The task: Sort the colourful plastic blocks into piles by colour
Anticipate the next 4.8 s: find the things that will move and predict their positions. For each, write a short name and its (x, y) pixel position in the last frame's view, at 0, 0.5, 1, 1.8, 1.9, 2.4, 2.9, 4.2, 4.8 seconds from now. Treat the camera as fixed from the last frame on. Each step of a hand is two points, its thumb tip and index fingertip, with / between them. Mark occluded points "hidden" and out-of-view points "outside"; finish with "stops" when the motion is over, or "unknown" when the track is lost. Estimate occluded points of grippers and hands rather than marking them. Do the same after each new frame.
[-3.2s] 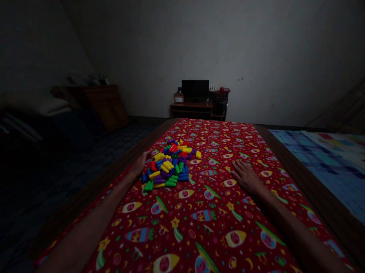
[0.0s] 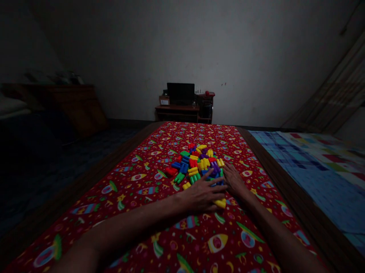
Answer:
pile of colourful plastic blocks: (199, 167) (202, 166) (192, 168) stops
yellow plastic block: hidden hidden hidden hidden hidden (224, 142) (234, 145) stops
yellow plastic block: hidden hidden (204, 160) (204, 160) (204, 160) (204, 160) (204, 160) (203, 157) (245, 150)
left hand: (221, 210)/(227, 201) (195, 165)/(199, 159) (166, 156)/(170, 155) (168, 159)/(172, 160) stops
right hand: (222, 174)/(218, 172) (227, 168)/(225, 172) (226, 170)/(224, 162) (227, 146)/(228, 142) (213, 145)/(212, 139) (227, 145)/(225, 142) (221, 145)/(218, 145) (206, 162)/(200, 156) (243, 148)/(244, 146)

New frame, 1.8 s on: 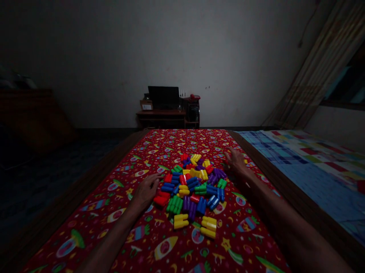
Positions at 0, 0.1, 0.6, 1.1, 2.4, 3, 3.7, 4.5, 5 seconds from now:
yellow plastic block: hidden hidden (223, 152) (238, 157) stops
yellow plastic block: (204, 175) (204, 175) (204, 175) (204, 175) (202, 172) (243, 156) stops
yellow plastic block: (195, 174) (195, 174) (195, 174) (195, 174) (195, 174) (195, 174) (210, 157) (256, 171) (256, 171)
small yellow block: (186, 171) (186, 171) (186, 171) (186, 171) (186, 171) (186, 171) (186, 171) (187, 168) (222, 149)
right hand: (225, 153)/(224, 149) (210, 155)/(208, 148) (224, 152)/(221, 149) (219, 154)/(215, 154) (205, 177)/(197, 169) (241, 154)/(241, 151) (211, 156)/(209, 151) (189, 174)/(183, 175) (226, 150)/(223, 153)

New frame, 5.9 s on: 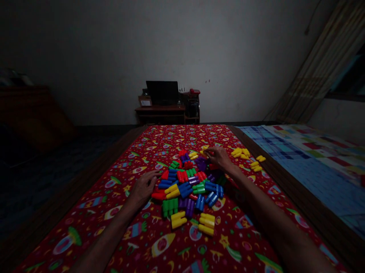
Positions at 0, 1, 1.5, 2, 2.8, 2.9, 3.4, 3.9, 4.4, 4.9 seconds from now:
yellow plastic block: (204, 149) (243, 161) hidden hidden hidden hidden hidden hidden hidden hidden
yellow plastic block: (193, 155) (193, 155) (193, 155) (191, 154) (245, 153) hidden hidden hidden hidden hidden
yellow plastic block: (172, 191) (172, 191) (172, 191) (172, 191) (172, 191) (172, 191) (202, 156) (240, 153) (241, 155) hidden
yellow plastic block: (179, 219) (179, 219) (179, 219) (179, 219) (179, 219) (179, 219) (179, 219) (179, 219) (179, 219) (209, 160)
right hand: (207, 153)/(204, 154) (259, 158)/(256, 156) (237, 145)/(233, 145) (195, 157)/(190, 153) (213, 157)/(209, 155) (192, 172)/(188, 170) (206, 153)/(201, 152) (242, 149)/(238, 148) (183, 211)/(181, 211) (207, 165)/(203, 160)

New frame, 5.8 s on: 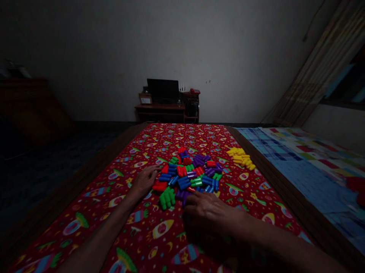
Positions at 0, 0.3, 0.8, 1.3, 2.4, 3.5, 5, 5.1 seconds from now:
small purple block: hidden hidden hidden hidden (186, 159) (211, 152) stops
left hand: (157, 171)/(162, 171) (157, 171)/(162, 171) (157, 171)/(162, 171) (157, 171)/(162, 171) (151, 168)/(156, 163) (151, 169)/(154, 163) (165, 170)/(166, 164) (169, 172)/(170, 167)

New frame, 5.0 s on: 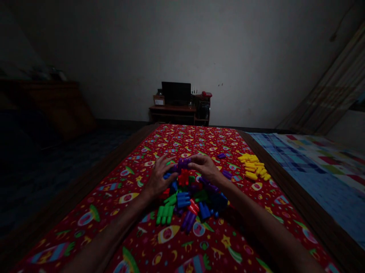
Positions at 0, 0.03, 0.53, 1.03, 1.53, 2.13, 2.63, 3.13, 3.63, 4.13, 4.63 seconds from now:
purple plastic block: (184, 162) (182, 164) (220, 158) stops
purple plastic block: (226, 174) (226, 174) (226, 174) (225, 171) (226, 168) (227, 165) stops
small purple block: (170, 166) (170, 166) (170, 166) (170, 166) (173, 166) (184, 163) (213, 154) hidden hidden hidden hidden
purple plastic block: hidden hidden hidden (168, 178) (168, 178) hidden hidden (168, 173) (202, 159) (209, 163) (209, 163)
left hand: (174, 171)/(175, 165) (178, 173)/(178, 169) (173, 172)/(175, 172) (165, 168)/(168, 162) (169, 170)/(170, 166) (181, 171)/(178, 157) (175, 169)/(178, 170) (171, 177)/(170, 174) (183, 177)/(183, 168) (165, 166)/(171, 164) (160, 166)/(166, 165)
right hand: (187, 166)/(185, 164) (185, 167)/(184, 165) (223, 155)/(222, 160) (224, 173)/(223, 174) (208, 161)/(204, 160) (186, 169)/(183, 167) (212, 157)/(213, 162) (205, 157)/(203, 160) (205, 161)/(206, 166) (222, 176)/(224, 178) (225, 168)/(224, 167)

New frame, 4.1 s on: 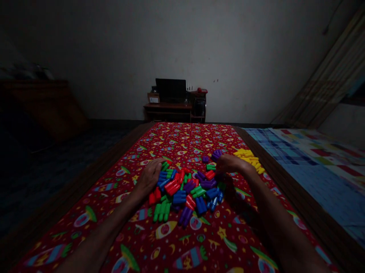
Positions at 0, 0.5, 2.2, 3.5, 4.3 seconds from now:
purple plastic block: (200, 176) (200, 176) hidden (211, 158) hidden
right hand: (218, 172)/(220, 173) (221, 164)/(220, 163) unknown

